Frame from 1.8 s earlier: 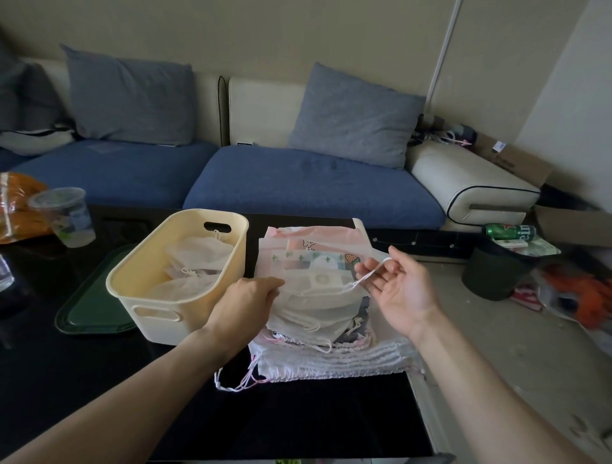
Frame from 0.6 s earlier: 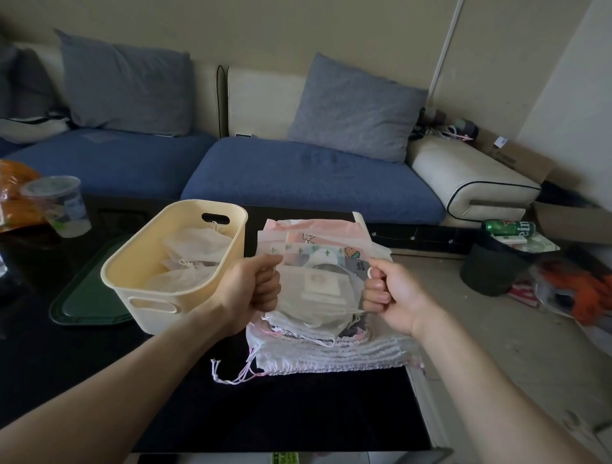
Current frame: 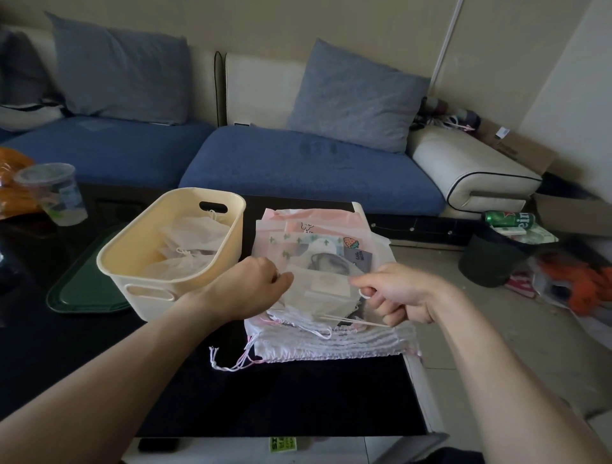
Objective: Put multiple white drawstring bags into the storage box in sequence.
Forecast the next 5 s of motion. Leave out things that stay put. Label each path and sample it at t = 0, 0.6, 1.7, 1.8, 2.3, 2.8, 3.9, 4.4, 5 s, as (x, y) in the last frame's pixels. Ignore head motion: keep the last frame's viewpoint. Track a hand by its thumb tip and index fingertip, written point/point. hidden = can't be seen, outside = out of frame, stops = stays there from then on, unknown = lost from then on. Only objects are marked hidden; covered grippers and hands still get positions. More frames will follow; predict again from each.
left hand: (291, 269)/(258, 290) (342, 282)/(348, 275) (313, 269)/(311, 263) (319, 276)/(316, 263) (304, 285)/(305, 274) (339, 298)/(328, 301) (304, 277)/(312, 290) (301, 268)/(308, 285) (313, 273)/(307, 284)
right hand: (348, 283)/(372, 289) (307, 300)/(304, 290) (323, 254)/(313, 276) (319, 253)/(310, 277) (329, 246)/(308, 266) (342, 243)/(322, 277) (317, 269)/(324, 272) (326, 258)/(325, 279) (346, 257)/(344, 243)

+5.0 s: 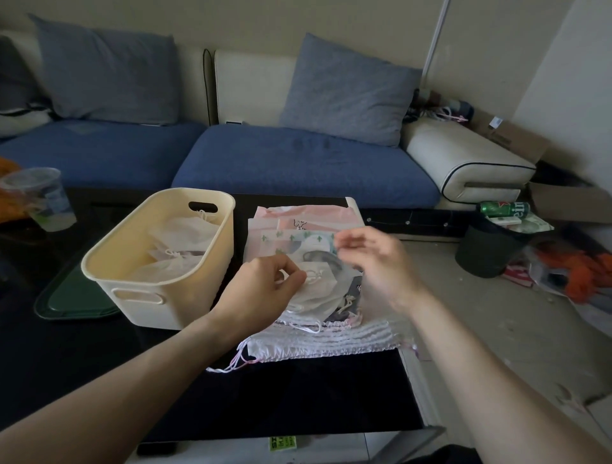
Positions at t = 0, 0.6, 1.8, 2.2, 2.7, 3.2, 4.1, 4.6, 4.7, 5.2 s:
white drawstring bag with square item: (311, 284) (310, 281) (298, 283) (299, 291) (305, 278) (303, 293) (309, 299) (318, 295) (319, 298) (304, 296)
left hand: (303, 270)/(298, 281) (284, 256)/(277, 273) (282, 244)/(295, 273) (291, 252)/(301, 270) (303, 282)/(304, 294) (287, 269)/(301, 281) (306, 265)/(299, 298) (307, 267)/(312, 277) (312, 274)/(318, 283) (302, 262)/(304, 263)
right hand: (337, 252)/(334, 238) (336, 255)/(337, 262) (303, 282)/(315, 303) (299, 288)/(315, 308) (299, 290)/(317, 306) (301, 284)/(308, 299) (297, 291)/(308, 287) (310, 266)/(318, 272) (309, 263)/(316, 269) (290, 284)/(299, 273)

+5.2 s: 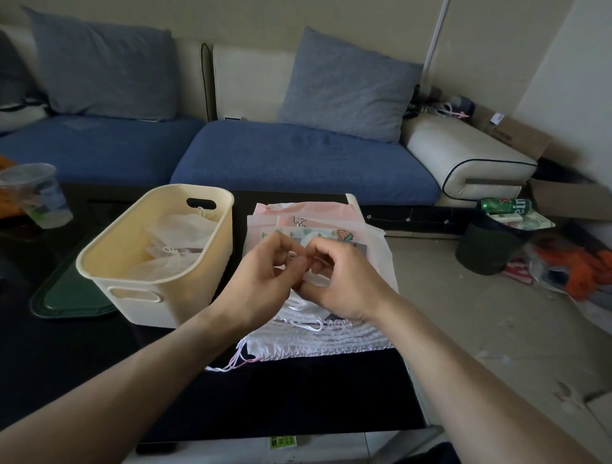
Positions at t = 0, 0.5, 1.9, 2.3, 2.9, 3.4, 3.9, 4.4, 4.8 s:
white drawstring bag with square item: (304, 295) (308, 297) (314, 295) (305, 291) (289, 289) (278, 288) (288, 290) (300, 260) (314, 265)
left hand: (302, 260)/(304, 261) (300, 271)/(302, 269) (300, 254)/(297, 258) (293, 243)/(289, 251) (269, 246)/(267, 258) (257, 242)/(258, 252) (277, 235)/(282, 249) (276, 237)/(257, 218) (309, 292)/(310, 230)
right hand: (290, 282)/(299, 271) (298, 281)/(302, 274) (304, 263)/(313, 267) (296, 269)/(300, 250) (305, 290)/(314, 297) (295, 321)/(310, 324) (287, 315)/(298, 321) (301, 296)/(315, 244) (306, 272)/(314, 252)

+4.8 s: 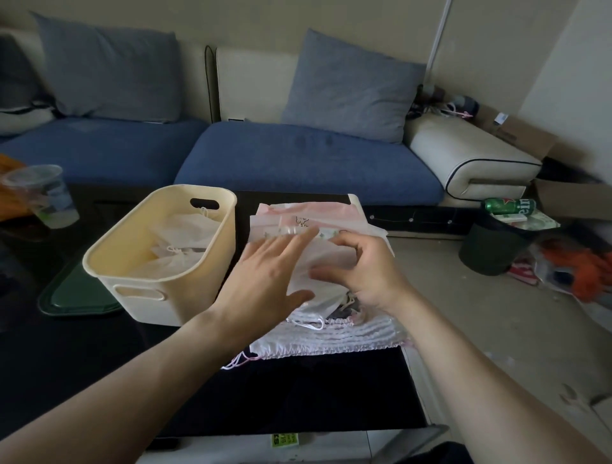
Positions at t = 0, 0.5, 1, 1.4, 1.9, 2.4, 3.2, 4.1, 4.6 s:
white drawstring bag with square item: (316, 263) (233, 188) (177, 247) (185, 236) (164, 262) stops
white drawstring bag with dark coil: (310, 264) (310, 264) (310, 264) (310, 264) (310, 264) (289, 267) (299, 275) (310, 266) (311, 273)
left hand: (311, 291)/(312, 230) (193, 191)/(209, 175) (161, 257)/(182, 247) (198, 247)/(194, 259) (208, 225)/(222, 204) (276, 297)/(274, 292) (275, 253)/(280, 250) (264, 223)/(278, 242) (289, 239)/(269, 271)
right hand: (308, 271)/(316, 251) (319, 249)/(326, 233) (298, 258)/(300, 248) (292, 272)/(293, 263) (286, 298)/(292, 288) (306, 292)/(302, 295) (340, 283)/(340, 278) (402, 246)/(414, 248) (349, 261)/(346, 255)

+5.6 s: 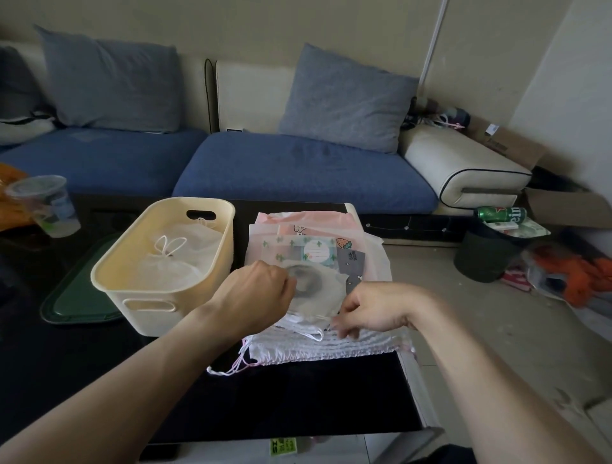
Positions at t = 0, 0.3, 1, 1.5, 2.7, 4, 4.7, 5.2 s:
white drawstring bag with dark coil: (312, 290) (312, 291) (300, 291) (312, 290) (318, 295) (316, 308) (306, 300) (313, 311)
left hand: (290, 272)/(269, 296) (291, 263)/(268, 287) (302, 301)/(280, 325) (308, 297)/(276, 308) (309, 274)/(298, 300) (315, 265)/(319, 267) (293, 263)/(275, 276) (306, 288)/(309, 296)
right hand: (327, 324)/(340, 337) (334, 308)/(346, 320) (311, 275)/(316, 290) (335, 257)/(340, 265) (315, 264)/(333, 267) (307, 291)/(301, 300) (317, 262)/(309, 281) (310, 262)/(302, 290)

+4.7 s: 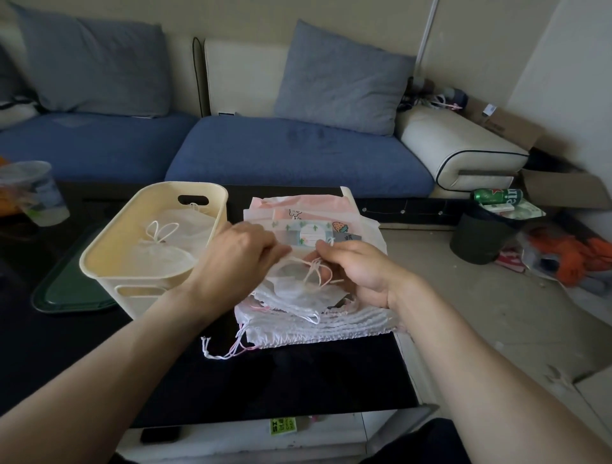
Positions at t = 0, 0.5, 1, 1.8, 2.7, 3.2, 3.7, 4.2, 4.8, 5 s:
white drawstring bag with dark coil: (302, 283) (309, 295) (303, 297) (296, 282) (306, 297) (298, 297) (299, 295) (302, 294) stops
left hand: (289, 246)/(270, 260) (302, 271)/(305, 279) (288, 255)/(280, 282) (268, 237)/(269, 256) (327, 275)/(324, 267) (315, 279)/(292, 289) (308, 268)/(300, 276) (299, 265)/(295, 272) (302, 263)/(300, 273) (301, 259)/(297, 264)
right hand: (313, 245)/(305, 264) (306, 244)/(298, 274) (302, 243)/(300, 278) (310, 232)/(287, 253) (304, 227)/(282, 252) (311, 226)/(296, 245) (307, 258)/(301, 255) (296, 258)/(302, 258) (293, 278)/(300, 258) (297, 267)/(302, 260)

